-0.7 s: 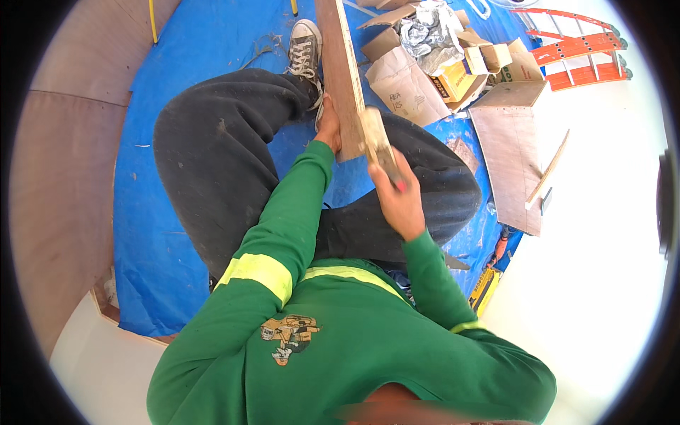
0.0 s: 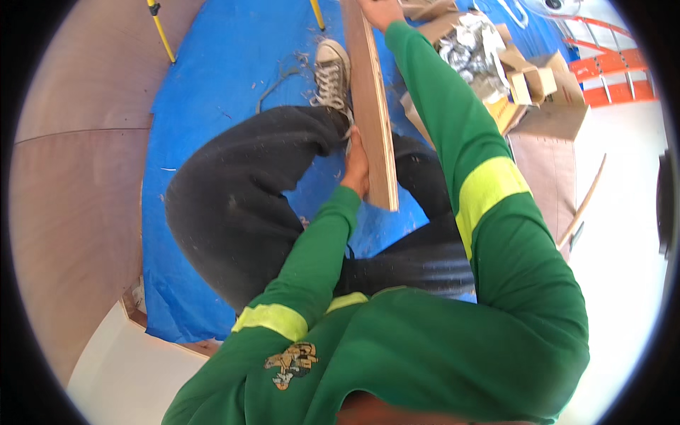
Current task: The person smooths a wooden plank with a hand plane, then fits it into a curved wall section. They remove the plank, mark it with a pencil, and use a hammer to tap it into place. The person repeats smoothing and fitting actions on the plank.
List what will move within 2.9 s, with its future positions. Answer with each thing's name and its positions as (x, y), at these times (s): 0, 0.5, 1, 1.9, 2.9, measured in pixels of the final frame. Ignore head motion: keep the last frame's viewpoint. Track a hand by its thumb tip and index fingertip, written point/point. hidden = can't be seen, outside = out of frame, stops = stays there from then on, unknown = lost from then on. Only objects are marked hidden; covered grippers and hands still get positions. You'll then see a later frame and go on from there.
wooden hand plane: (411, 206) (410, 210) (368, 15) (382, 11) (374, 31)
right hand: outside (402, 230)/(410, 206) (363, 26)/(385, 23) (365, 4)/(373, 7) (374, 49)/(386, 43)

